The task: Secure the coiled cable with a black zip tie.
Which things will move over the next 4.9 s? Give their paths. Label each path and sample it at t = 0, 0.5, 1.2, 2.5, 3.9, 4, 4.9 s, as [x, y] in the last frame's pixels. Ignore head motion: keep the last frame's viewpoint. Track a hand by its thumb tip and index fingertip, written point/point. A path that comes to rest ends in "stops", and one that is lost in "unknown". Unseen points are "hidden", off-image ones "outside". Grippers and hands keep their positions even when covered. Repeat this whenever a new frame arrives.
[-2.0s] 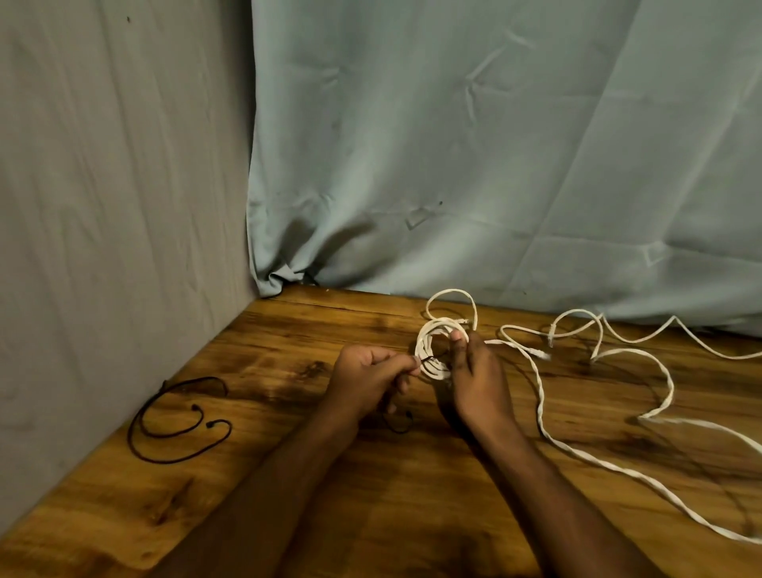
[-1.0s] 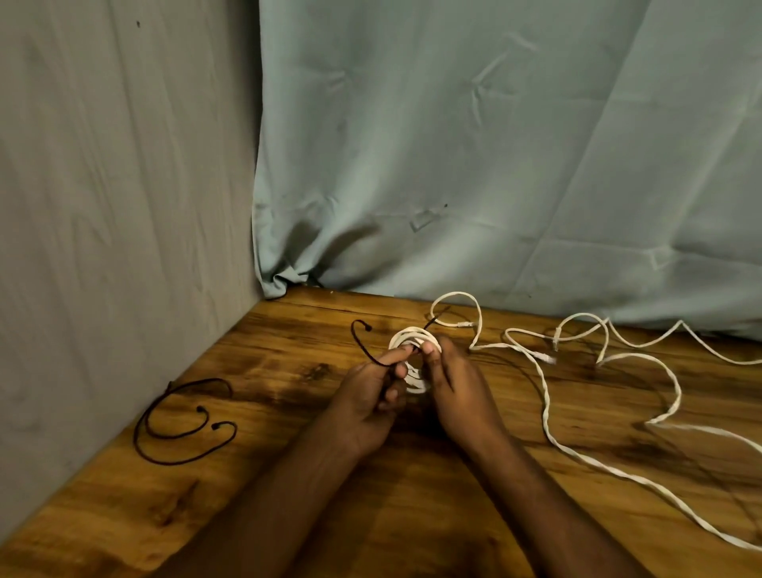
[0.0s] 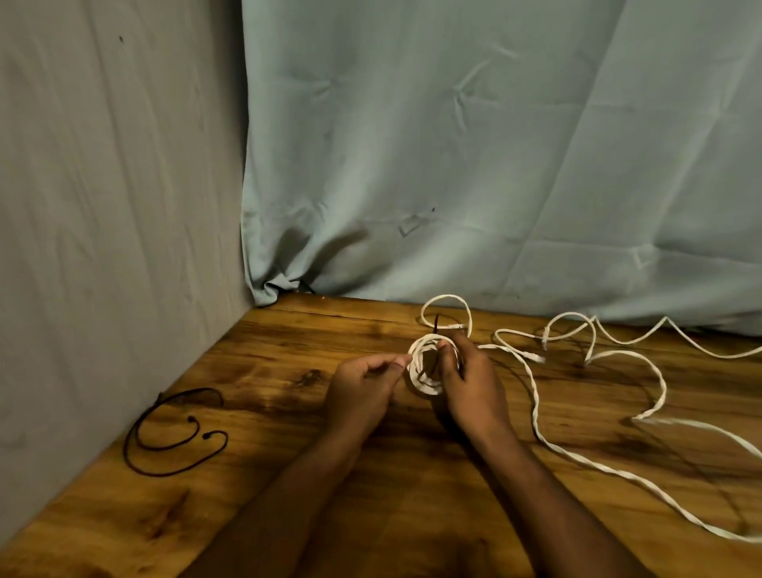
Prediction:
coiled white cable: [432, 364] [411, 385] [423, 370] [426, 371] [427, 364] [425, 365] [407, 375]
black zip tie: [429, 354] [401, 392] [396, 374] [397, 366] [398, 367] [397, 368] [386, 368]
left hand: [399, 356]/[406, 352] [400, 343]/[400, 330] [398, 337]/[412, 332] [378, 345]/[378, 354] stops
right hand: [443, 339]/[434, 328] [407, 356]/[400, 344] [419, 346]/[414, 334] [418, 348]/[418, 340] [414, 352]/[417, 334] [413, 352]/[415, 333] [392, 363]/[392, 352]

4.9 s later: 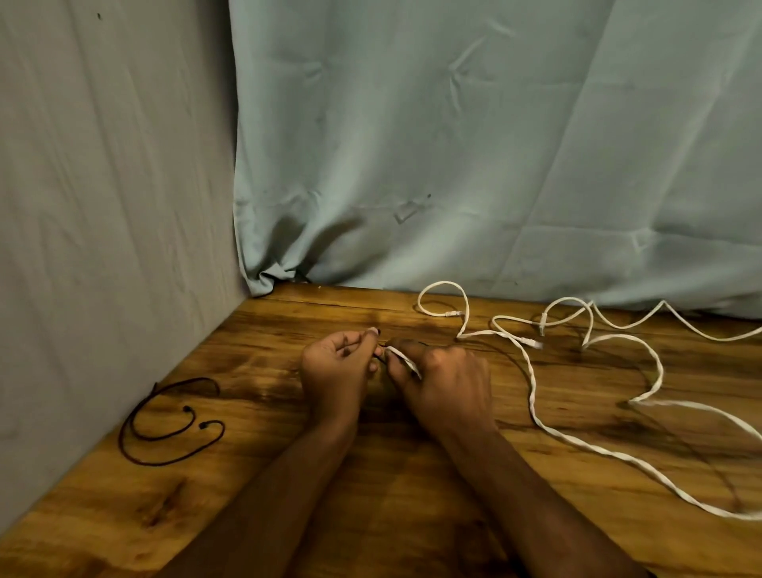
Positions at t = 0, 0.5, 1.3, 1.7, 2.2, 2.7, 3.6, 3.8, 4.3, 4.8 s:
coiled white cable: [404, 361] [420, 353] [421, 351] [420, 352] [415, 354] [408, 369] [384, 391] [396, 389] [408, 370] [411, 372]
black zip tie: [382, 355] [389, 354] [390, 353] [391, 355] [390, 356] [398, 352] [335, 330] [363, 340] [386, 354] [387, 343]
left hand: [373, 333]/[377, 343] [370, 330]/[375, 342] [371, 329]/[378, 341] [374, 330]/[382, 342] [378, 333]/[383, 343] [382, 334]/[381, 324] [312, 300]/[302, 288] [344, 306]/[346, 295] [387, 324]/[387, 323] [393, 328]/[396, 325]
right hand: [388, 349]/[388, 339] [404, 340]/[409, 333] [405, 338]/[411, 330] [409, 336]/[413, 325] [401, 342]/[407, 327] [400, 344]/[393, 339] [374, 363]/[365, 372] [383, 362]/[374, 352] [398, 345]/[393, 327] [398, 345]/[393, 332]

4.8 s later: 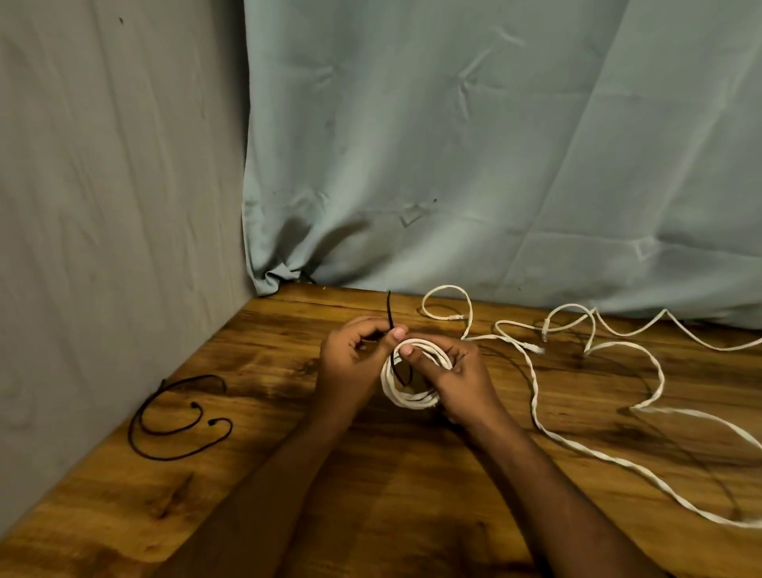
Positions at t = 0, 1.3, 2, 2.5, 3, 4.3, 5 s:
coiled white cable: [416, 374] [387, 389] [420, 358] [403, 359] [407, 379] [393, 370] [439, 402]
black zip tie: [392, 346] [358, 323] [446, 308] [427, 338] [435, 368] [402, 384] [473, 357]
left hand: [398, 331]/[401, 328] [348, 307]/[355, 299] [406, 324]/[419, 312] [385, 323]/[391, 324] [401, 331]/[395, 342] [389, 332]/[400, 334] [440, 358]/[444, 351]
right hand: [403, 347]/[398, 335] [382, 356]/[365, 360] [430, 316]/[418, 355] [404, 345]/[409, 330] [417, 334]/[415, 329] [397, 357]/[394, 358] [454, 319]/[457, 333]

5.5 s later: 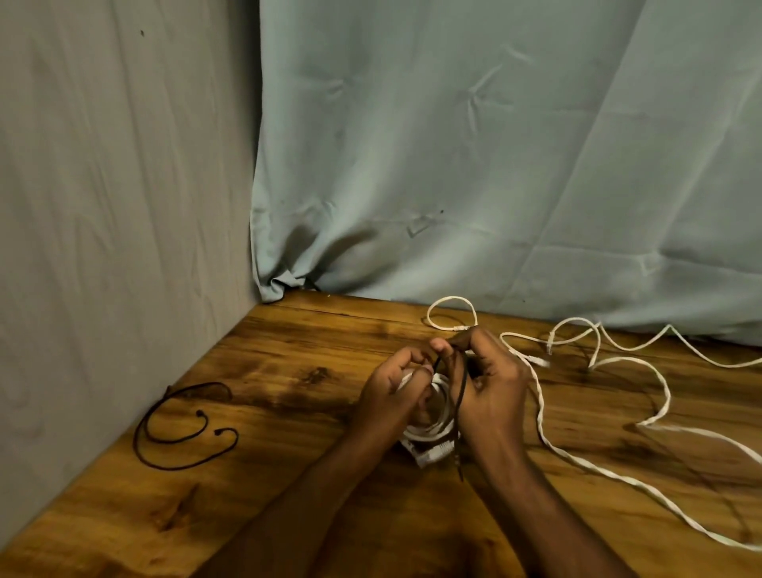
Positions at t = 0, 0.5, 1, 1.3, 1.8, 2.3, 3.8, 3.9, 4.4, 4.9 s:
coiled white cable: [427, 414] [405, 391] [408, 389] [413, 384] [411, 382] [416, 392] [430, 411] [424, 409] [421, 402] [410, 396]
black zip tie: [460, 375] [427, 373] [423, 393] [433, 385] [397, 415] [394, 417] [453, 335] [440, 343] [438, 344] [424, 363]
left hand: [431, 366]/[437, 368] [394, 349]/[394, 353] [407, 357]/[404, 350] [407, 352]/[408, 345] [413, 354]/[411, 345] [423, 367]/[421, 353] [436, 379]/[430, 359] [430, 375]/[429, 364] [424, 369]/[419, 368] [403, 364]/[410, 359]
right hand: [443, 346]/[444, 353] [392, 368]/[400, 373] [401, 381]/[397, 374] [401, 375]/[408, 364] [440, 365]/[410, 364] [445, 335]/[394, 376] [441, 349]/[436, 351] [432, 353]/[427, 354] [431, 349]/[426, 349] [413, 368]/[413, 368]

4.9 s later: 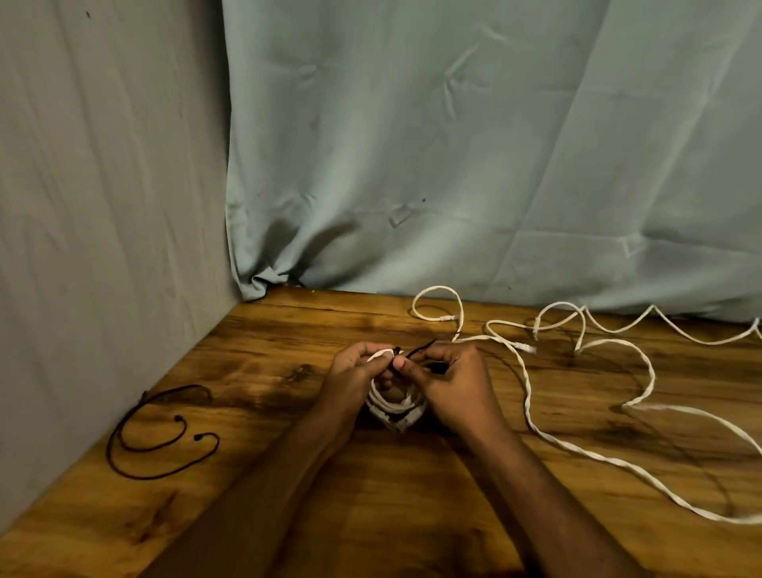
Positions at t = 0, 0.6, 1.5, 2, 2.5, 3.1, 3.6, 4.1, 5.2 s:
coiled white cable: [395, 389] [394, 390] [405, 382] [415, 390] [428, 408] [404, 388] [395, 389] [399, 381] [404, 386]
black zip tie: [408, 354] [397, 362] [399, 366] [426, 335] [438, 344] [418, 344] [400, 358] [397, 353] [393, 353]
left hand: [388, 356]/[394, 351] [394, 368]/[397, 359] [395, 348]/[404, 339] [414, 359]/[417, 343] [430, 377]/[430, 358] [401, 357]/[408, 350] [392, 366]/[403, 351] [391, 362]/[404, 348] [391, 358]/[400, 350]
right hand: [397, 360]/[397, 360] [396, 388]/[386, 377] [425, 336]/[396, 358] [419, 343]/[409, 349] [432, 345]/[429, 346] [411, 348]/[410, 348] [396, 367]/[400, 364] [397, 375]/[396, 358] [399, 371]/[397, 365]

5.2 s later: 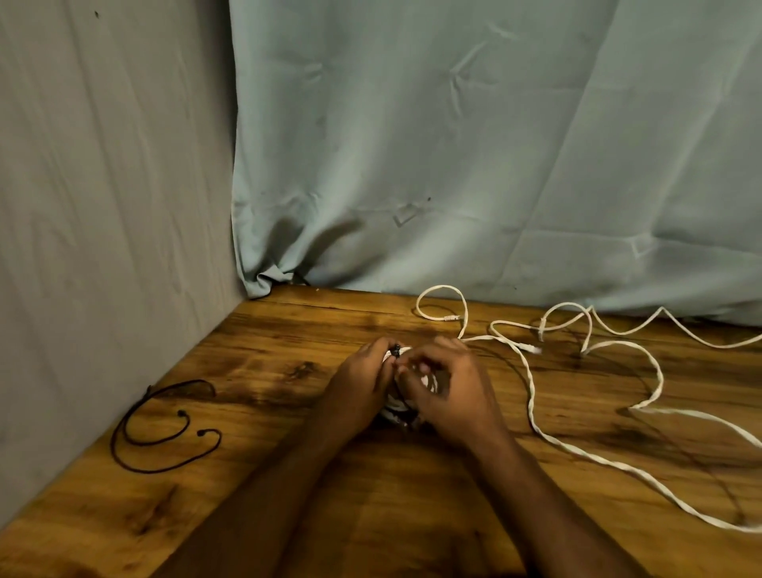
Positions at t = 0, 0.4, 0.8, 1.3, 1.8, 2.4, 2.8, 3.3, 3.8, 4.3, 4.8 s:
coiled white cable: [406, 385] [413, 387] [410, 384] [426, 385] [423, 386] [399, 378] [393, 387] [408, 384] [394, 370] [378, 353] [384, 345]
black zip tie: [395, 352] [401, 363] [401, 350] [425, 361] [421, 348] [421, 340] [416, 344] [426, 355] [416, 350] [394, 332] [405, 334]
left hand: [393, 356]/[402, 349] [400, 356]/[415, 346] [397, 353]/[411, 340] [415, 354]/[432, 335] [420, 359]/[424, 332] [406, 347]/[417, 341] [406, 349]/[417, 373] [418, 362]/[421, 356] [406, 353]/[406, 344] [390, 343]/[381, 344] [403, 348]/[400, 333]
right hand: [400, 369]/[399, 363] [424, 343]/[402, 366] [426, 339]/[399, 354] [425, 355]/[412, 360] [431, 343]/[425, 345] [424, 341]/[416, 334] [416, 346]/[411, 339] [442, 328]/[427, 336] [424, 351]/[422, 330] [413, 327]/[399, 355] [406, 343]/[402, 346]

